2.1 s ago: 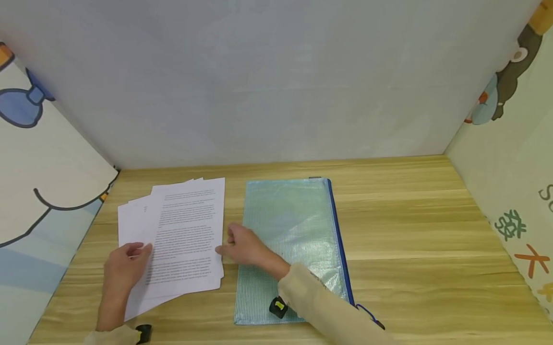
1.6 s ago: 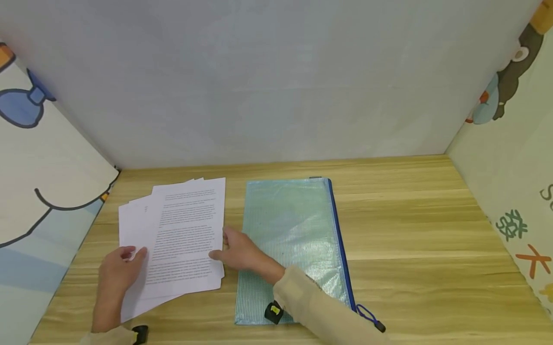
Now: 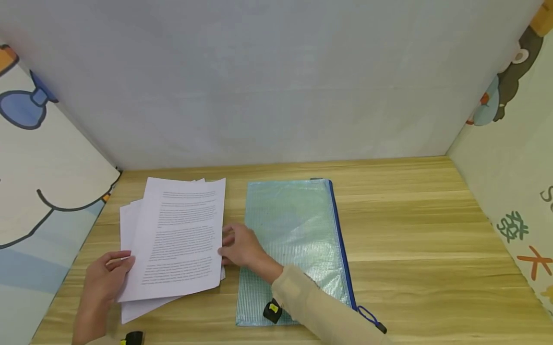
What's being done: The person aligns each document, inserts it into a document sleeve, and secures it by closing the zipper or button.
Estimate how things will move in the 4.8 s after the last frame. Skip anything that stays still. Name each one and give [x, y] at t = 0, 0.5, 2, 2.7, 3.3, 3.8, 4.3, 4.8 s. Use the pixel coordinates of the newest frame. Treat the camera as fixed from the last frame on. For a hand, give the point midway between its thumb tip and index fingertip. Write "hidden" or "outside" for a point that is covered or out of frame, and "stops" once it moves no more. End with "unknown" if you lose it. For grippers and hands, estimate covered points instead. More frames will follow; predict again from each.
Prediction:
set of printed white sheets: [176, 237] [181, 229] [223, 212] [249, 199] [270, 191] [284, 186] [289, 190] [290, 190]
left hand: [135, 249] [140, 244] [181, 228] [205, 220] [224, 215] [235, 216] [238, 223] [239, 225]
right hand: [220, 238] [225, 236] [265, 223] [290, 217] [310, 212] [322, 210] [327, 213] [328, 216]

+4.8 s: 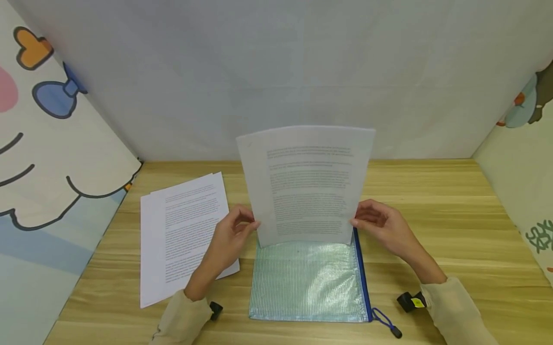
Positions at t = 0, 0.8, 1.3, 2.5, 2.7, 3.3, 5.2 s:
set of printed white sheets: [306, 188] [308, 192] [314, 191] [348, 208] [356, 213] [380, 221] hidden
left hand: [255, 220] [257, 210] [260, 206] [292, 206] [299, 209] [316, 212] [342, 237]
right hand: [345, 216] [347, 205] [353, 202] [380, 209] [387, 212] [411, 220] unknown

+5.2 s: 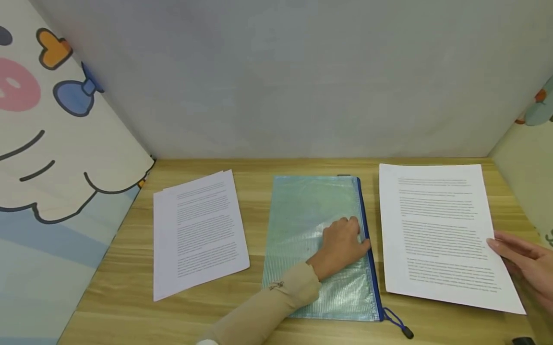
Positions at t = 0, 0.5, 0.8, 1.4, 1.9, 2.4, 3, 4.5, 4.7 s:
set of printed white sheets: hidden hidden [437, 235] [437, 232] [434, 229] [426, 237] [421, 239] [399, 237] [395, 237]
left hand: [354, 236] [354, 235] [352, 234] [350, 232] [349, 231] [349, 229] [347, 226] [354, 226] [354, 225]

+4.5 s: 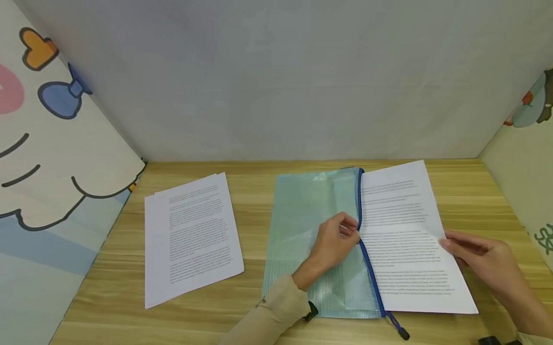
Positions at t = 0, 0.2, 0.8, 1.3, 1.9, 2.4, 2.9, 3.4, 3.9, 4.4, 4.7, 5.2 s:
set of printed white sheets: [394, 238] [389, 237] [373, 236] [362, 236] [349, 235] [340, 235] [333, 235] [329, 236] [325, 236] stops
right hand: [427, 234] [423, 234] [406, 231] [394, 229] [384, 227] [374, 226] [366, 225] [360, 227] stops

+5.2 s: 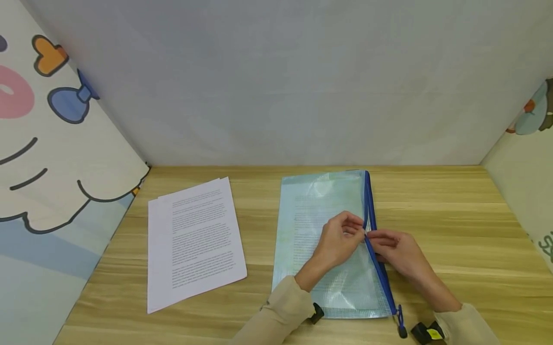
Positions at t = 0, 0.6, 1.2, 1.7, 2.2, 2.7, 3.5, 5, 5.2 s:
left hand: [355, 224] [355, 228] [354, 230] [358, 230] [347, 222] [332, 220] [312, 220] [264, 221] [259, 221]
right hand: [360, 235] [376, 222] [375, 222] [372, 222] [366, 219] [353, 217] [336, 218] [302, 222] [297, 222]

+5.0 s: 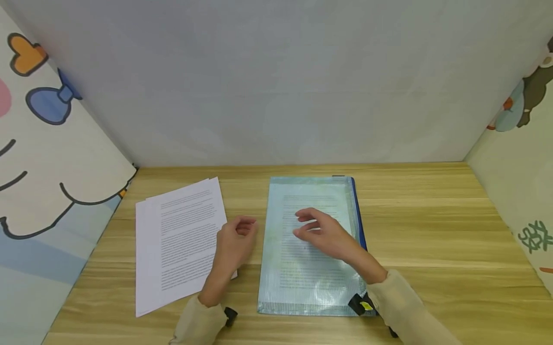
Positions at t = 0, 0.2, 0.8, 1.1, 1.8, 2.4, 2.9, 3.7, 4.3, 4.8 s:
left hand: [254, 220] [248, 220] [235, 221] [225, 222] [204, 227] [189, 234] [175, 240] [159, 250] [149, 254] [148, 256]
right hand: [292, 220] [287, 221] [276, 222] [269, 224] [252, 227] [241, 233] [233, 236] [224, 246] [220, 245] [228, 238]

